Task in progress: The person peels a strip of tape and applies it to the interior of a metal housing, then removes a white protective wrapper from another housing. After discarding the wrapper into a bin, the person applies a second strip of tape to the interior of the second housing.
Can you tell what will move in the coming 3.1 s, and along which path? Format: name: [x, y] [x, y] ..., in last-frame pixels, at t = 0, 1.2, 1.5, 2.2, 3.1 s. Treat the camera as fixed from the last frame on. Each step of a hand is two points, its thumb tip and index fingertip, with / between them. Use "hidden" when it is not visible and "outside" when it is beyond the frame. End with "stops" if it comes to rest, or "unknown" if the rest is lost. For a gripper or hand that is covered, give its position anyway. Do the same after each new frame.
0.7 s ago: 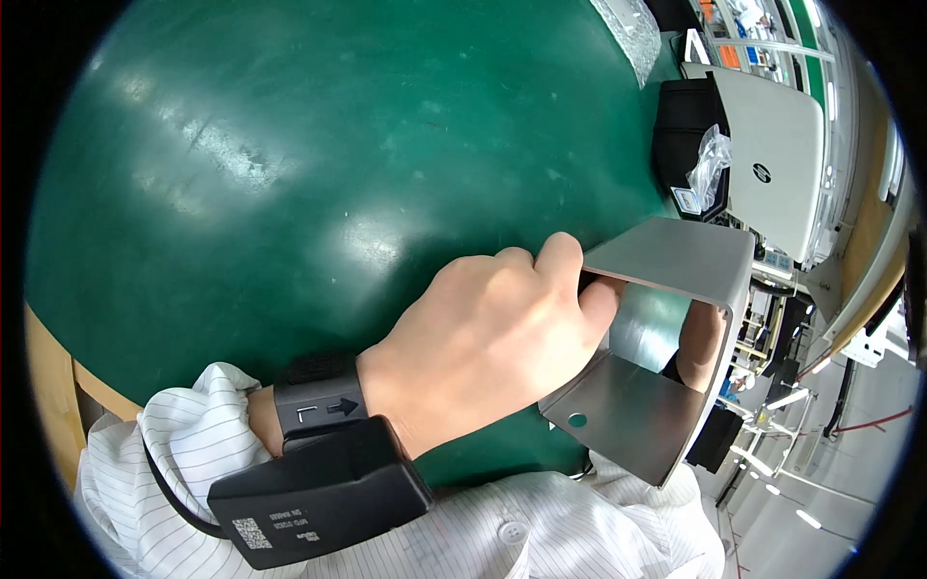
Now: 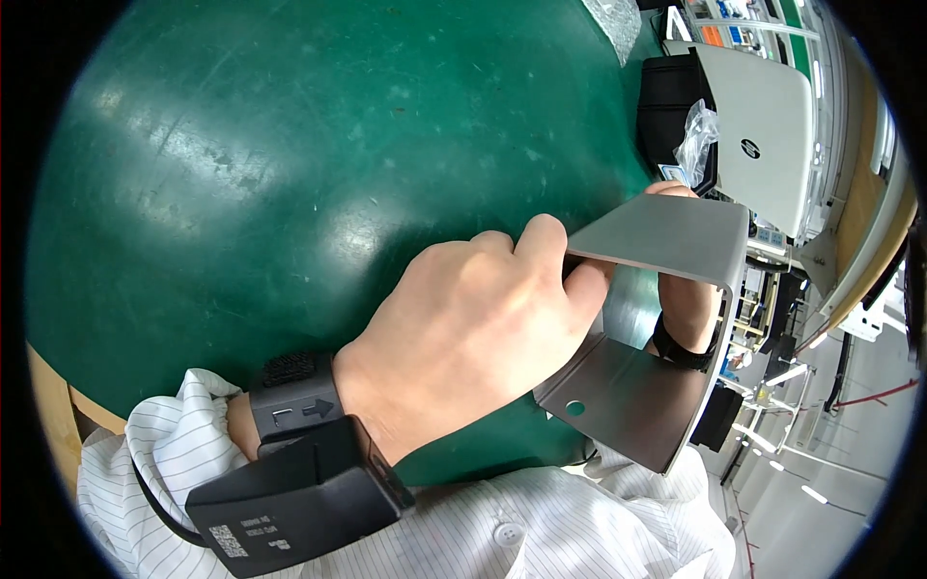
left hand: [524, 293]/[565, 262] [523, 295]/[567, 259] [524, 294]/[571, 258] [537, 280]/[570, 247] [515, 269]/[555, 212]
right hand: [679, 221]/[651, 210] [673, 219]/[650, 213] [671, 221]/[651, 214] [651, 248]/[651, 237] [576, 291]/[556, 245]

